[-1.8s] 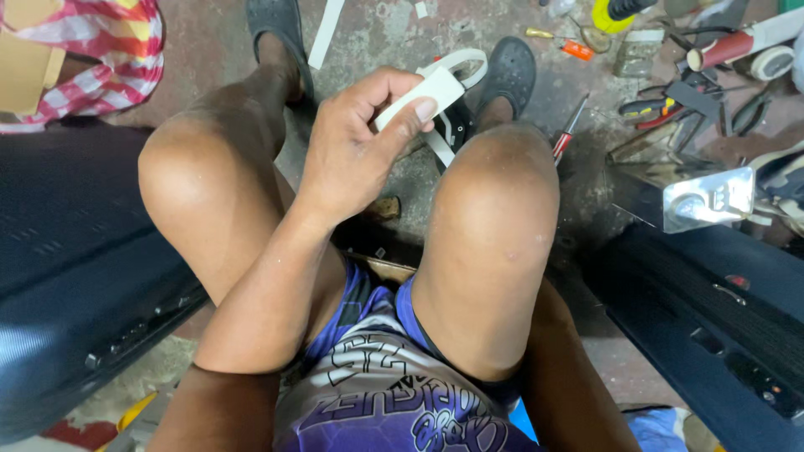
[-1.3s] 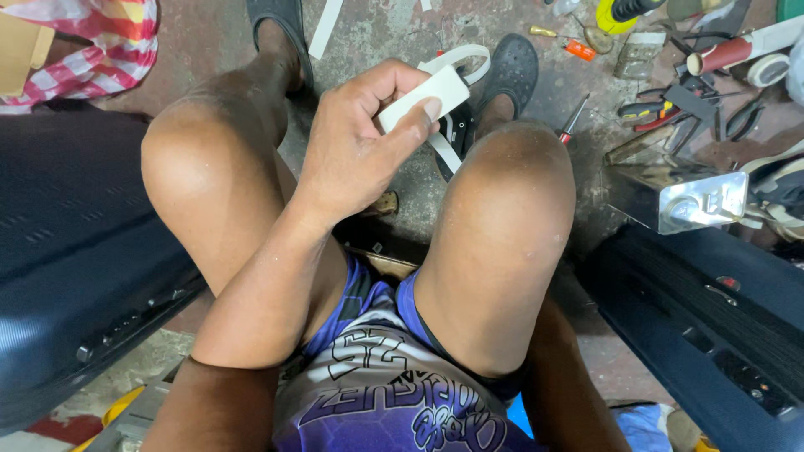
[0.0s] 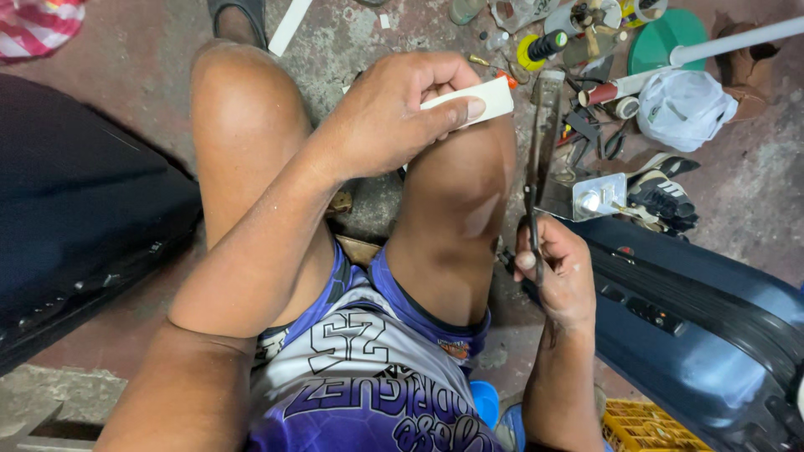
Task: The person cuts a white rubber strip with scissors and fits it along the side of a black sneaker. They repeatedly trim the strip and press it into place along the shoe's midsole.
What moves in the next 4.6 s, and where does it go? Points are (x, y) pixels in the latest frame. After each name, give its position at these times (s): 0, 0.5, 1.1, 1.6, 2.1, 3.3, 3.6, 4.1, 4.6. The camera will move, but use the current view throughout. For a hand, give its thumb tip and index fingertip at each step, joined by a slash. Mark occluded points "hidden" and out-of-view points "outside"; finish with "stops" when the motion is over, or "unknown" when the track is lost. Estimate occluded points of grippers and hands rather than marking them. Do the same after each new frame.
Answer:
white rubber strip: (462, 103) (465, 119) (467, 121) (466, 120) (463, 120) (459, 118) stops
large metal scissors: (535, 186) (494, 186) (493, 178) (492, 180) (490, 179) (486, 169) stops
left hand: (470, 112)/(468, 100) (477, 128)/(465, 122) (479, 130)/(468, 120) (476, 131)/(466, 122) (476, 127)/(465, 123) (469, 126)/(458, 123) (468, 125)/(458, 121) (465, 124)/(457, 122) (455, 127)/(453, 123)
right hand: (521, 258)/(528, 257) (482, 251)/(514, 257) (476, 247)/(506, 253) (473, 247)/(500, 251) (471, 244)/(494, 249) (463, 233)/(496, 244) (464, 234)/(485, 239) (463, 236)/(487, 244) (461, 237)/(485, 247)

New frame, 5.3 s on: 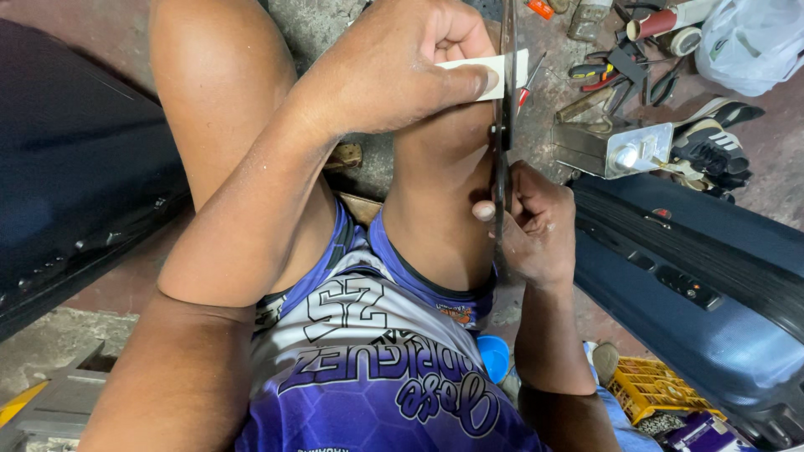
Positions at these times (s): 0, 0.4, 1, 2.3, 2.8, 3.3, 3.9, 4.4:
white rubber strip: (477, 70) (479, 79) (477, 74) (508, 112) (473, 119) (477, 101) (344, 46) (331, 15)
large metal scissors: (502, 128) (504, 128) (544, 112) (659, 62) (637, 22) (608, 17) (670, 129) hidden
left hand: (481, 82)/(478, 71) (484, 87)/(481, 79) (494, 80)/(481, 80) (495, 121)/(499, 106) (493, 94)/(503, 87) (489, 45)/(493, 48) outside/(296, 12) outside
right hand: (473, 201)/(499, 211) (475, 204)/(506, 214) (502, 193)/(507, 189) (516, 127)/(538, 132) (524, 112)/(538, 120) (560, 90)/(556, 98) (641, 168)/(623, 178) (516, 170)/(511, 173)

